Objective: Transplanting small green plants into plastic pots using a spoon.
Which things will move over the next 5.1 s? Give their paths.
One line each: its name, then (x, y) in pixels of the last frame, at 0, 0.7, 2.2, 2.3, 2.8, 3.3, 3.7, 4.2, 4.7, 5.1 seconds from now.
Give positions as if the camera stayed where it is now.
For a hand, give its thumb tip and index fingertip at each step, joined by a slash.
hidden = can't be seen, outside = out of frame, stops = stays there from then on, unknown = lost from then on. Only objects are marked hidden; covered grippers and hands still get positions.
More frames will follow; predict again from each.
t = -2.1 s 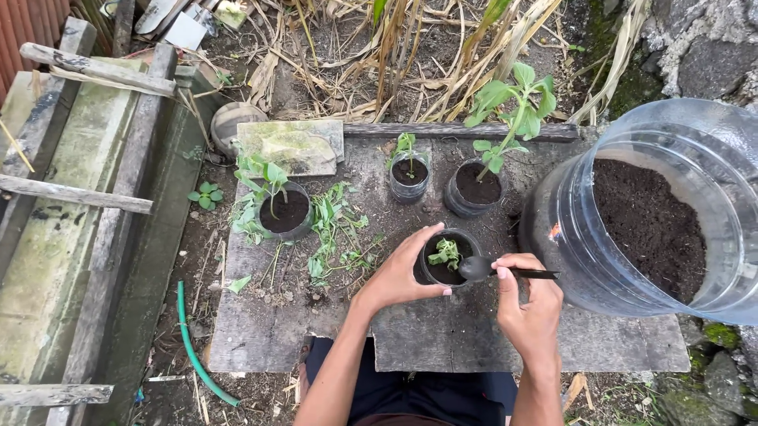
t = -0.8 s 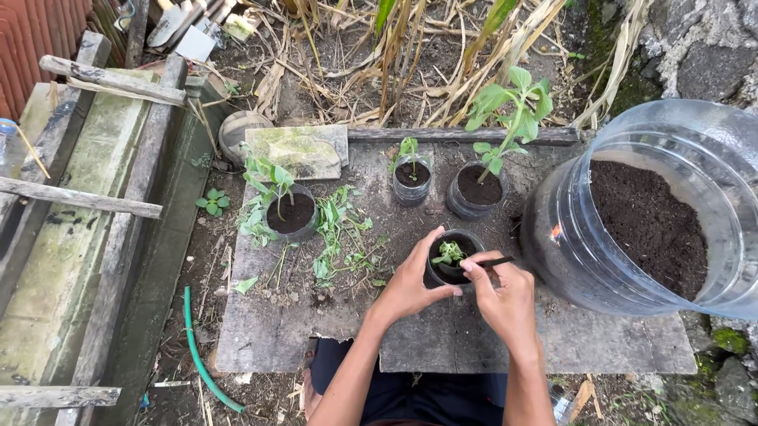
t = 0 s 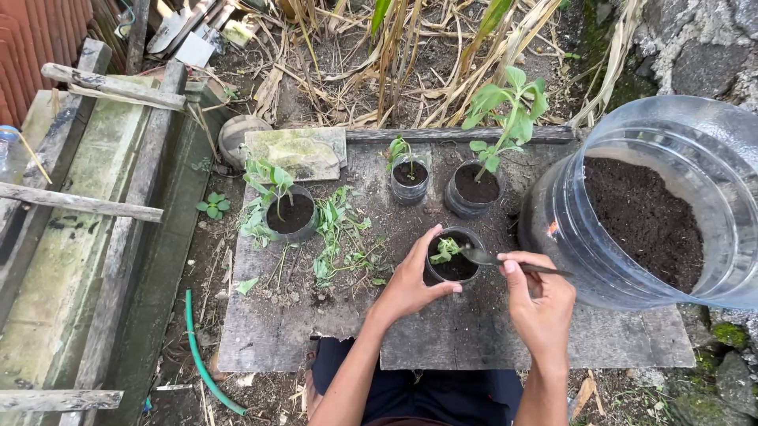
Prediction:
black plastic spoon: (507, 263) (491, 259) (395, 214) (395, 213) (433, 230) (504, 231) (520, 232) (510, 226) (514, 226) (507, 251)
plastic pot with small wilted seedling: (452, 257) (455, 260) (360, 207) (360, 205) (360, 196) stops
plastic pot with tall leafy plant: (474, 189) (474, 189) (474, 189) (474, 189) (474, 189) (474, 189) (474, 189) (474, 189) (477, 190) (467, 224)
left hand: (462, 293)/(437, 224) (463, 294)/(436, 227) (382, 228)/(337, 191) (382, 227)/(337, 189) (385, 226)/(340, 194) (424, 232)/(404, 199) (445, 230)/(434, 201) (473, 220)/(445, 177) (484, 216)/(452, 173) (474, 249)/(442, 204)
right hand: (511, 262)/(506, 255) (489, 259)/(485, 250) (392, 221)/(389, 200) (392, 221)/(390, 201) (425, 229)/(423, 209) (504, 242)/(506, 224) (518, 241)/(521, 223) (509, 235)/(510, 219) (516, 236)/(515, 219) (515, 260)/(510, 245)

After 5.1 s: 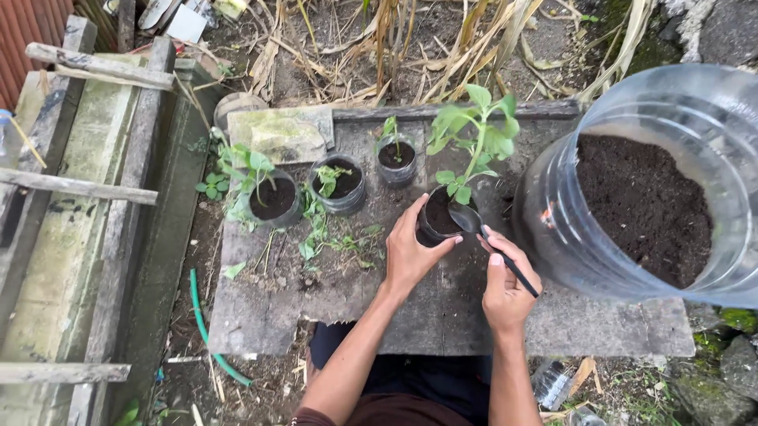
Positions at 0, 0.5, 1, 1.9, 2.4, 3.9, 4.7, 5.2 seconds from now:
black plastic spoon: (489, 244) (471, 257) (464, 255) (465, 258) (467, 256) (464, 255) stops
plastic pot with tall leafy plant: (447, 215) (441, 236) stops
left hand: (458, 240)/(425, 193) (453, 260)/(417, 206) stops
right hand: (497, 254)/(492, 238) (472, 261)/(468, 244) (467, 262)/(463, 245) (469, 263)/(463, 248) (470, 261)/(467, 246) (463, 256)/(456, 246) stops

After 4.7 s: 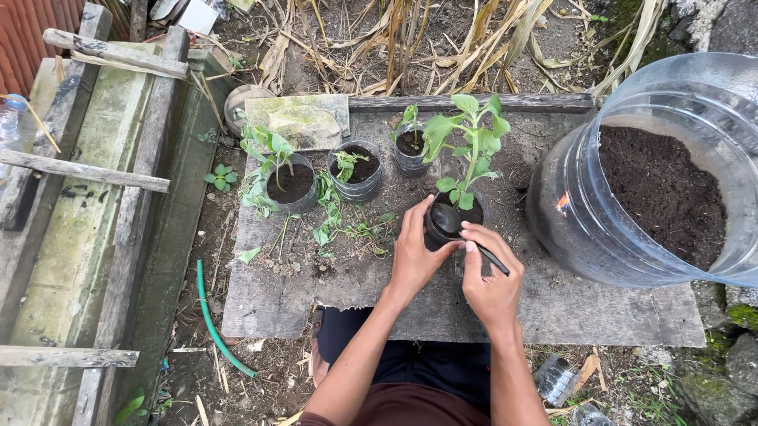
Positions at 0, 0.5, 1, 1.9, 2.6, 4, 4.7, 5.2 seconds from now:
black plastic spoon: (469, 239) (471, 239) (508, 241) (506, 215) (503, 217) (497, 226) (496, 217) (504, 217)
right hand: (471, 242)/(466, 233) (475, 243)/(470, 233) (512, 243)/(507, 235) (505, 214)/(501, 208) (505, 217)/(499, 209) (498, 228)/(491, 219) (493, 216)/(486, 207) (508, 214)/(502, 207)

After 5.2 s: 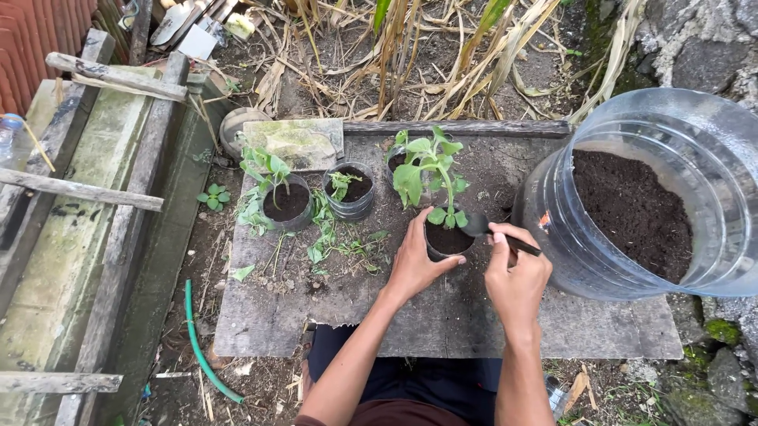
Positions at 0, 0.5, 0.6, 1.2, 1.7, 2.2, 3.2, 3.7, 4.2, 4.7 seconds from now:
black plastic spoon: (497, 235) (476, 240) (483, 241) (490, 242) (483, 246) (486, 245) (494, 257) (496, 253) (491, 250) (484, 248)
left hand: (463, 262)/(427, 205) (460, 262)/(426, 206) (461, 262)/(425, 206) (455, 263)/(425, 204) (464, 272)/(419, 205) (454, 268)/(426, 208) (469, 268)/(443, 219) (469, 277)/(432, 203) (465, 272)/(435, 202) (463, 271)/(428, 199)
right hand: (501, 233)/(495, 227) (476, 239)/(475, 236) (480, 238)/(478, 234) (496, 239)/(487, 234) (488, 246)/(479, 243) (492, 242)/(483, 239) (499, 255)/(491, 248) (503, 253)/(491, 248) (497, 253)/(486, 248) (489, 250)/(479, 248)

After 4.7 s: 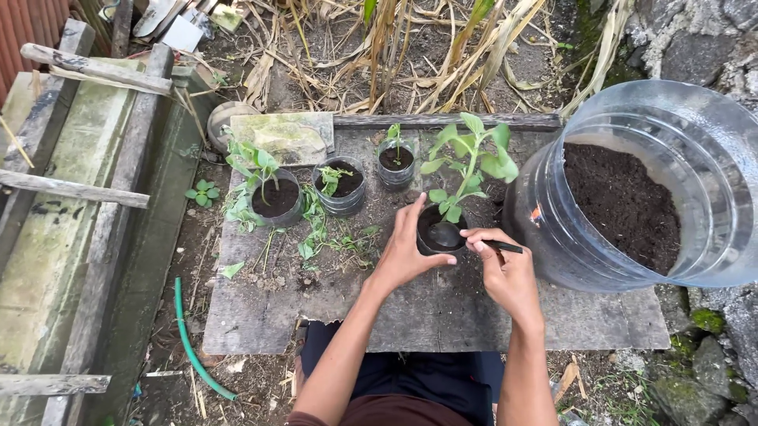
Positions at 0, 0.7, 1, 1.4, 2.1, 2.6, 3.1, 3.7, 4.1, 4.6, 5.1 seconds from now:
black plastic spoon: (475, 241) (480, 240) (472, 243) (481, 242) (470, 247) (468, 247) (458, 246) (487, 241) stops
left hand: (455, 264)/(420, 192) (450, 258)/(418, 192) (443, 264)/(422, 198) (447, 262)/(421, 202) (457, 261)/(410, 207) stops
right hand: (480, 243)/(470, 241) (486, 239)/(477, 236) (479, 246)/(469, 242) (484, 243)/(476, 236) (470, 247)/(464, 237) (468, 247)/(461, 239) (462, 247)/(453, 240) (496, 239)/(489, 234) (491, 236)/(486, 231) (479, 228)/(474, 223) (486, 233)/(480, 226)

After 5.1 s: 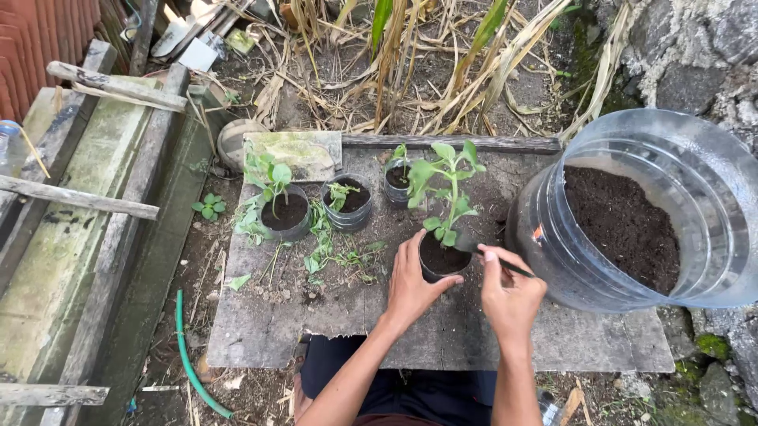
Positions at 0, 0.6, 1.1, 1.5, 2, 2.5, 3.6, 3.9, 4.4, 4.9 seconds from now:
black plastic spoon: (490, 257) (484, 263) (489, 265) (481, 267) (470, 269) (513, 268) (480, 268) (482, 257) (487, 217) (498, 212)
plastic pot with tall leafy plant: (444, 254) (444, 254) (441, 257) (441, 257) (440, 256) (443, 258) (446, 258) (448, 246) (456, 206) (465, 199)
left hand: (462, 282)/(419, 228) (462, 281)/(420, 228) (453, 287)/(427, 226) (452, 289)/(419, 225) (451, 288)/(418, 230) (454, 288)/(420, 232) (447, 289)/(423, 235) (447, 275)/(425, 221) (458, 235)/(429, 188) (458, 224)/(435, 181)
right hand: (491, 253)/(486, 247) (483, 261)/(481, 257) (497, 263)/(487, 257) (488, 267)/(478, 261) (474, 268)/(467, 264) (522, 271)/(518, 266) (477, 266)/(475, 247) (476, 252)/(475, 234) (482, 211)/(482, 195) (498, 210)/(502, 193)

